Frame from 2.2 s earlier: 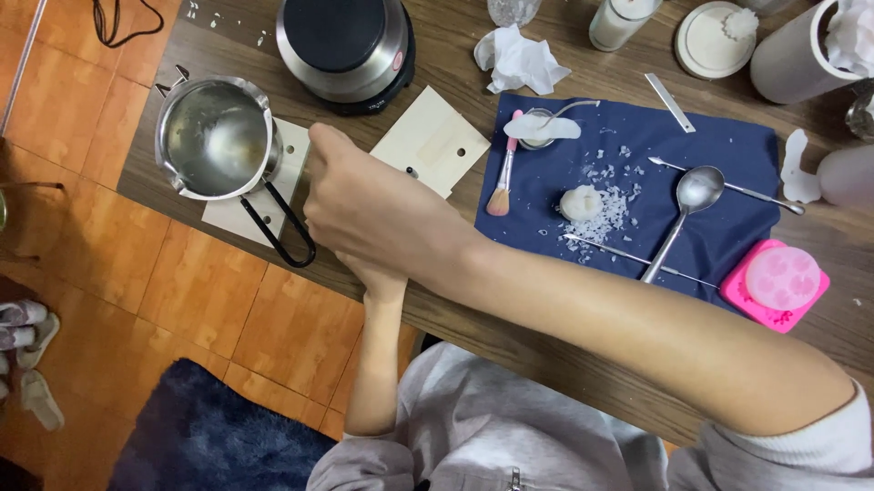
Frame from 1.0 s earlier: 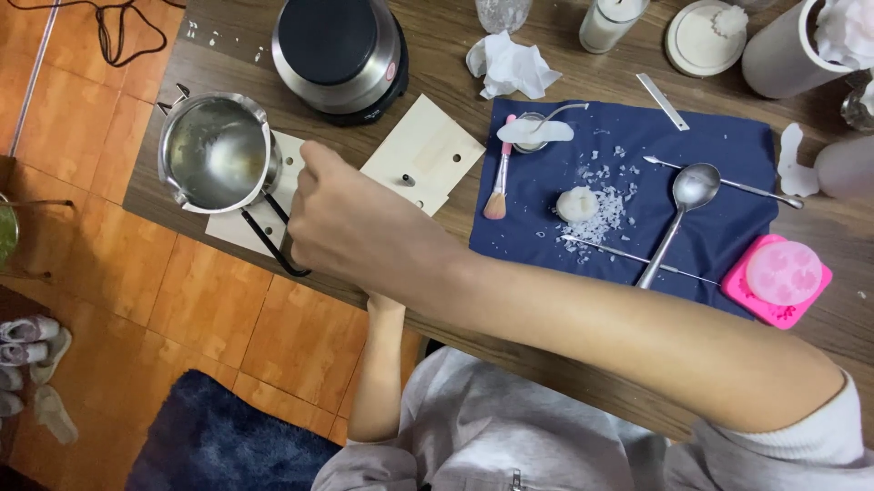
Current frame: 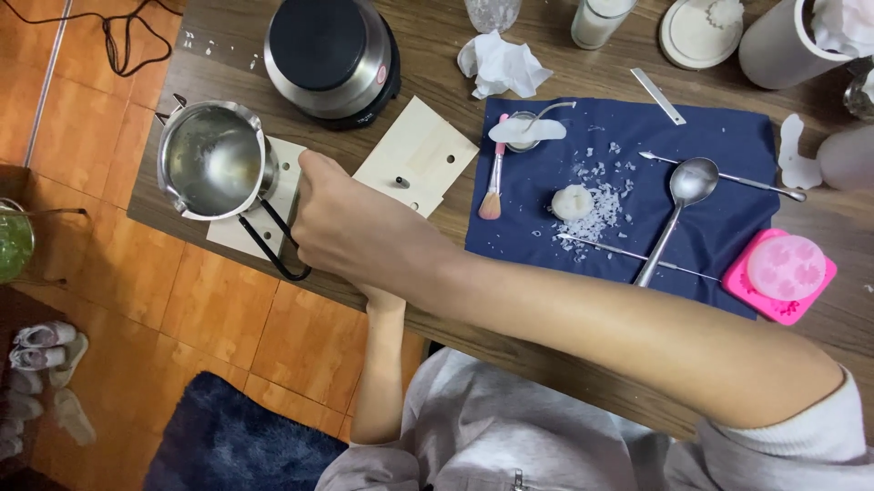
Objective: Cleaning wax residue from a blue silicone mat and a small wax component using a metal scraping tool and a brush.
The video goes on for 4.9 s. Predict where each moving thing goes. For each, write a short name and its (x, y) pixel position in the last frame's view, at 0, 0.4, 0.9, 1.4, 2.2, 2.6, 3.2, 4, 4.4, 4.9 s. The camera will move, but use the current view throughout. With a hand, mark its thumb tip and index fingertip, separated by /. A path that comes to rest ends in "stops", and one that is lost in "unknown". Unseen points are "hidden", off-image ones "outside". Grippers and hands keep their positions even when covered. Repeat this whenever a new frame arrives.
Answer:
small white wax flower: hidden hidden hidden (388, 218) (475, 277) (517, 292) (550, 194) (564, 150) (565, 154) (559, 161)
thin black paintbrush: hidden hidden hidden (443, 223) (568, 270) (585, 273) (611, 229) (614, 173) (614, 175) (619, 179)
left hand: (338, 239)/(327, 217) (362, 233)/(344, 202) (354, 238)/(332, 204) (369, 242)/(380, 203) (468, 274)/(491, 254) (510, 296)/(534, 238) (551, 210)/(547, 172) (570, 163)/(562, 131) (572, 164)/(570, 137) (564, 165)/(565, 143)
right hand: (328, 204)/(366, 254) (329, 208)/(373, 246) (342, 218)/(366, 207) (481, 217)/(497, 217) (631, 262)/(619, 256) (623, 264)/(623, 257) (644, 241)/(639, 228) (636, 185)/(631, 184) (636, 187)/(630, 185) (643, 189)/(633, 191)

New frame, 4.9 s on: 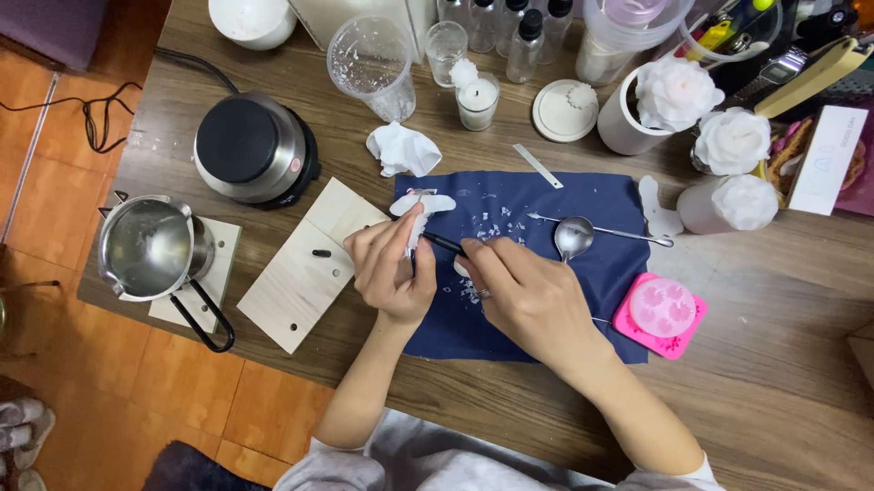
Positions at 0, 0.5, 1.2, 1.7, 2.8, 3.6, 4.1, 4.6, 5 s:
small white wax flower: (415, 230) (408, 219) (410, 217) (414, 219) (404, 217) (415, 220) stops
left hand: (422, 233)/(417, 217) (409, 220)/(405, 203) (411, 217)/(409, 202) (414, 221)/(415, 205) (407, 221)/(403, 210) (413, 225)/(416, 215) (414, 225)/(417, 214) (418, 224)/(421, 213) (420, 225)/(423, 211)
right hand: (470, 253)/(464, 255) (462, 254)/(456, 239) (459, 249)/(455, 244) (466, 250)/(463, 262) (460, 249)/(459, 243) (464, 252)/(461, 258) stops

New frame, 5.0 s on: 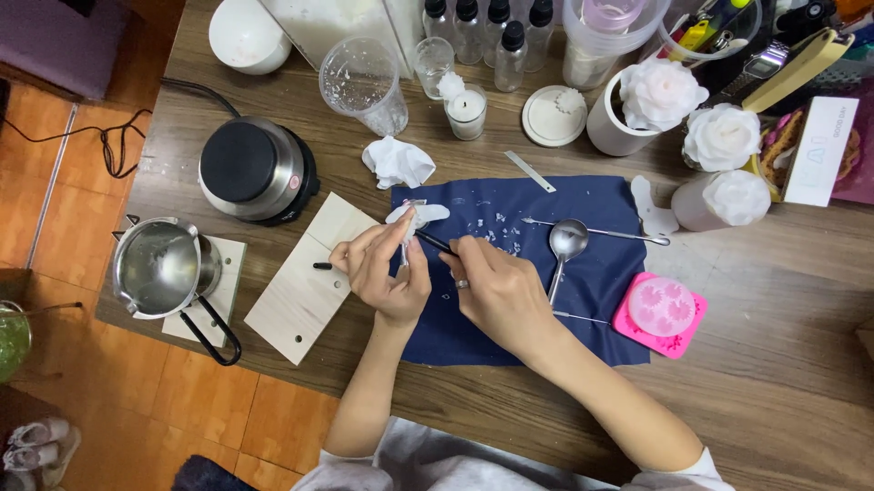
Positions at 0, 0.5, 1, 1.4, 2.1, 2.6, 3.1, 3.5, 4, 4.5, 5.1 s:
small white wax flower: (410, 228) (414, 227) (411, 230) (388, 225) (330, 246) (323, 246) (310, 209) (333, 202) (331, 196) (348, 214) (342, 216)
thin black paintbrush: (441, 245) (443, 244) (440, 245) (428, 249) hidden hidden (403, 326) stops
needle-tipped metal scraping tool: hidden hidden hidden hidden (536, 308) (536, 308) (536, 308) (536, 308) (536, 308) (536, 311) (585, 357)
left hand: (409, 234)/(411, 220) (414, 236)/(415, 221) (410, 232)/(415, 221) (383, 228)/(386, 218) (331, 256)/(318, 233) (330, 243)/(314, 225) (310, 215)/(282, 183) (334, 199)/(328, 182) (333, 197)/(328, 176) (351, 211)/(346, 189) (342, 214)/(345, 191)
right hand: (451, 255)/(452, 259) (454, 250)/(458, 258) (450, 250)/(456, 257) (441, 258)/(450, 272) (403, 326)/(388, 309) (372, 337)/(375, 337) (596, 288)/(600, 291) (654, 225)/(653, 221) (589, 296)/(593, 288) (579, 337)/(584, 329) (627, 385)/(614, 377)

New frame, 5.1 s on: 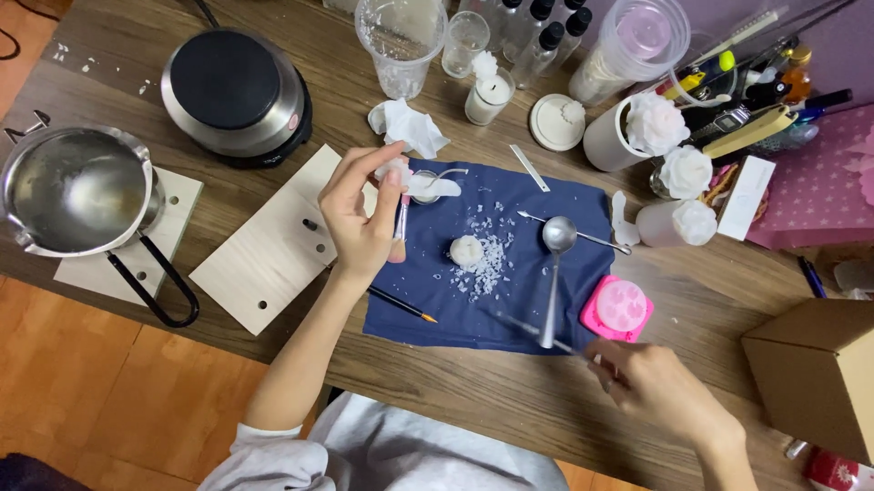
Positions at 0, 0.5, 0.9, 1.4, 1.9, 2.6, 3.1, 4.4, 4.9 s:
small white wax flower: (392, 172) (390, 169) (368, 154) (308, 191) (185, 152) (207, 159) hidden (376, 195) (385, 191)
needle-tipped metal scraping tool: (567, 348) (555, 354) (629, 301) (432, 224) (309, 176) (298, 173) (314, 177) (326, 177) (324, 177)
left hand: (393, 169)/(401, 145) (392, 168)/(395, 145) (385, 162)/(360, 124) (337, 182)/(293, 168) (193, 169)/(145, 137) (210, 165)/(176, 138) (360, 183)/(370, 158) (367, 201)/(384, 169) (400, 195)/(395, 162)
right hand: (601, 373)/(590, 366) (560, 379)/(568, 384) (593, 292)/(568, 282) (412, 211)/(394, 197) (310, 199)/(292, 181) (303, 201)/(281, 178) (335, 210)/(331, 193) (417, 217)/(411, 199) (427, 233)/(420, 212)

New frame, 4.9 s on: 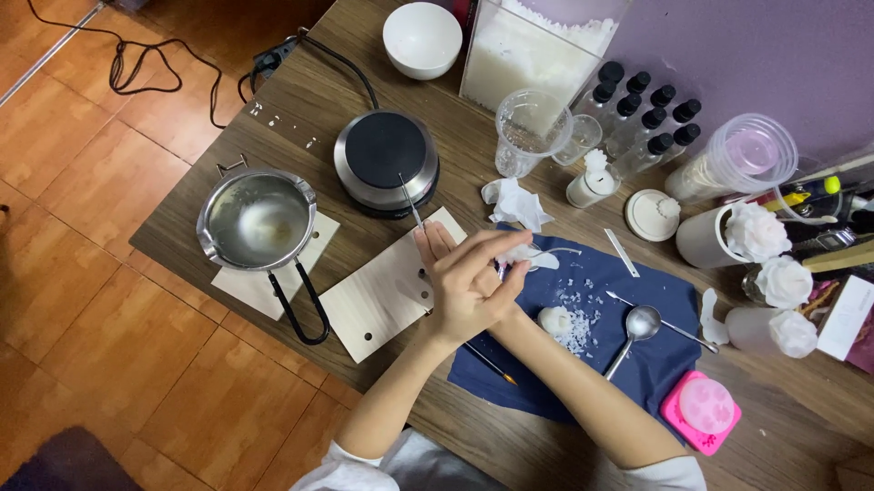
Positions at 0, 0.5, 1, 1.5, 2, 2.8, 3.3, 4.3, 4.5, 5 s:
small white wax flower: (516, 254) (515, 246) (515, 252) (514, 251) (515, 250) (516, 250) (515, 252) (532, 268) stops
needle-tipped metal scraping tool: (421, 225) (423, 225) (421, 222) (422, 221) (422, 220) (423, 220) (424, 221) (676, 336) (643, 372) (616, 369)
left hand: (526, 259)/(533, 232) (535, 252)/(522, 212) (540, 263)/(523, 220) (546, 262)/(518, 215) (537, 259)/(517, 226) (542, 236)/(513, 216) (542, 257)/(523, 222) (550, 269)/(545, 242) (558, 269)/(549, 248) (549, 267)/(542, 246)
right hand: (506, 290)/(502, 270) (504, 300)/(499, 278) (504, 312)/(499, 287) (505, 316)/(499, 288) (511, 316)/(505, 285) (517, 316)/(507, 279) (460, 298)/(448, 248) (667, 330)/(659, 334) (654, 374)/(629, 357) (610, 357)/(597, 333)

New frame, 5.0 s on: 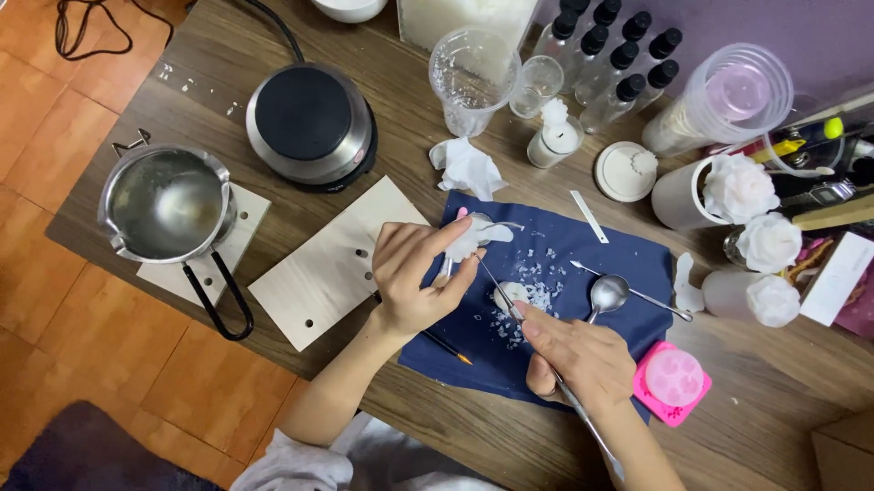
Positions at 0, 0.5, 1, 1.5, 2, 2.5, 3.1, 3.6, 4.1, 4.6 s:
small white wax flower: (462, 244) (462, 246) (463, 246) (462, 245) (463, 246) (467, 246) (472, 247) (472, 246) (485, 240) (477, 240)
needle-tipped metal scraping tool: (546, 363) (535, 359) (532, 359) (531, 359) (530, 363) (536, 368) (543, 371) (561, 367) (561, 341) (607, 376)
right hand: (541, 348)/(528, 321) (531, 344)/(514, 318) (528, 342)/(509, 316) (528, 339)/(508, 319) (523, 346)/(506, 320) (522, 358)/(503, 322) (529, 367)/(506, 321) (541, 369)/(517, 314) (531, 324)/(521, 300) (574, 348)/(557, 324)

